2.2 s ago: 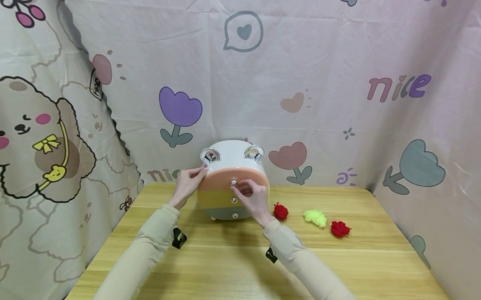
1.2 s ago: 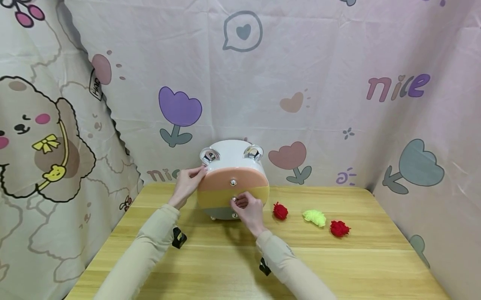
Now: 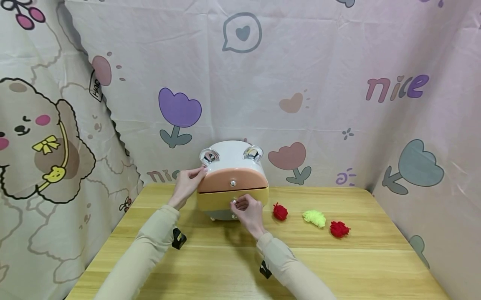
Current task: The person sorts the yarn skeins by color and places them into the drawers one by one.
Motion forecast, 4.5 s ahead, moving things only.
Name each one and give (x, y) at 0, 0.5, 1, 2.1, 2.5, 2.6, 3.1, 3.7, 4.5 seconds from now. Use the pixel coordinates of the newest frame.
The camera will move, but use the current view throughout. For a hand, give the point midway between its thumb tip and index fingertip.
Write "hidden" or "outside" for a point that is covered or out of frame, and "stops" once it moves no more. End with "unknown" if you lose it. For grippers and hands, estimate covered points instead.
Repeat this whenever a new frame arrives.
yellow drawer: (229, 201) (230, 202) (232, 205) (233, 210) stops
right hand: (228, 206) (229, 210) (229, 215) (229, 228) (229, 232) (229, 233) (229, 233) (239, 226) (291, 195)

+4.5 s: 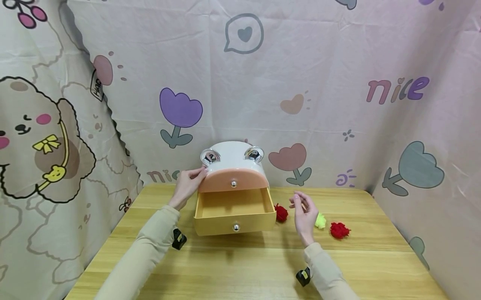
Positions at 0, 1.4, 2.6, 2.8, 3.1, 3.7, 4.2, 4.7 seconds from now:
red yarn skein: (281, 213) (281, 213) (282, 212) (282, 212) (282, 212) (282, 198) (280, 185) (260, 186)
right hand: (292, 195) (284, 207) (276, 215) (277, 215) (278, 214) (279, 200) (277, 185) (256, 187)

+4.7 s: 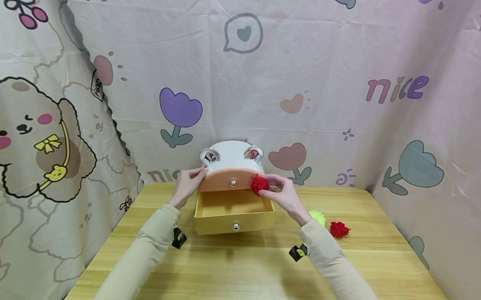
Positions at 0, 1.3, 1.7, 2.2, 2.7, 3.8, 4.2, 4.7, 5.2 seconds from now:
red yarn skein: (259, 185) (226, 208) stops
right hand: (256, 186) (231, 191) (239, 190) (261, 186) (281, 189) (332, 208) (348, 216) (351, 223) (343, 227)

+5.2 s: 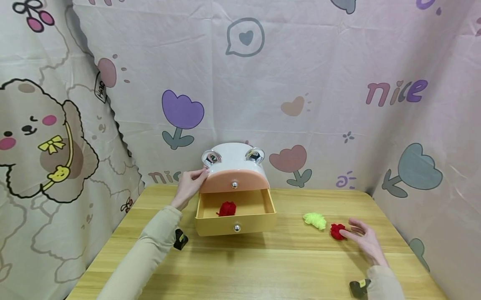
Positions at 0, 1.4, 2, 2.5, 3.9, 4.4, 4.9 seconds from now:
red yarn skein: (338, 232) (338, 232) (339, 227) (331, 218) (288, 196) (274, 193) (265, 194)
right hand: (344, 229) (334, 231) (336, 227) (328, 216) (283, 193) (268, 191) (262, 189)

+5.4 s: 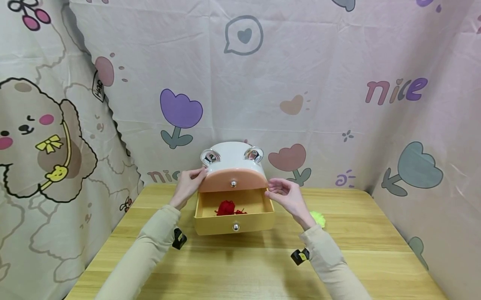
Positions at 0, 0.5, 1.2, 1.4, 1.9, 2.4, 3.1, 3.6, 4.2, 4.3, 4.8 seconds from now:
yellow drawer: (234, 212) (234, 212) (234, 212) (234, 212) (234, 212) (234, 213) (234, 212) (234, 210) (232, 205) (232, 205) (230, 202)
right hand: (263, 189) (263, 192) (253, 208) (247, 216) (232, 231) (229, 231) (230, 231) (231, 225) (229, 215) (228, 214) (228, 208)

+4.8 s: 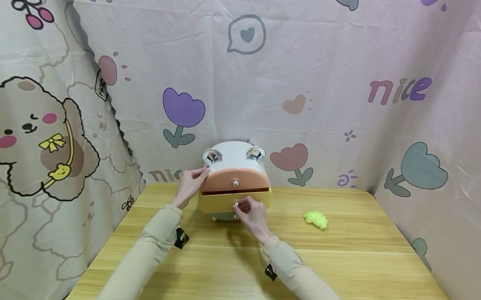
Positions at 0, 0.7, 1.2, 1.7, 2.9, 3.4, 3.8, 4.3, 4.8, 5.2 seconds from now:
right hand: (230, 208) (230, 203) (230, 203) (233, 210) (231, 220) (230, 220) (230, 224) (231, 232) (232, 238) (233, 241)

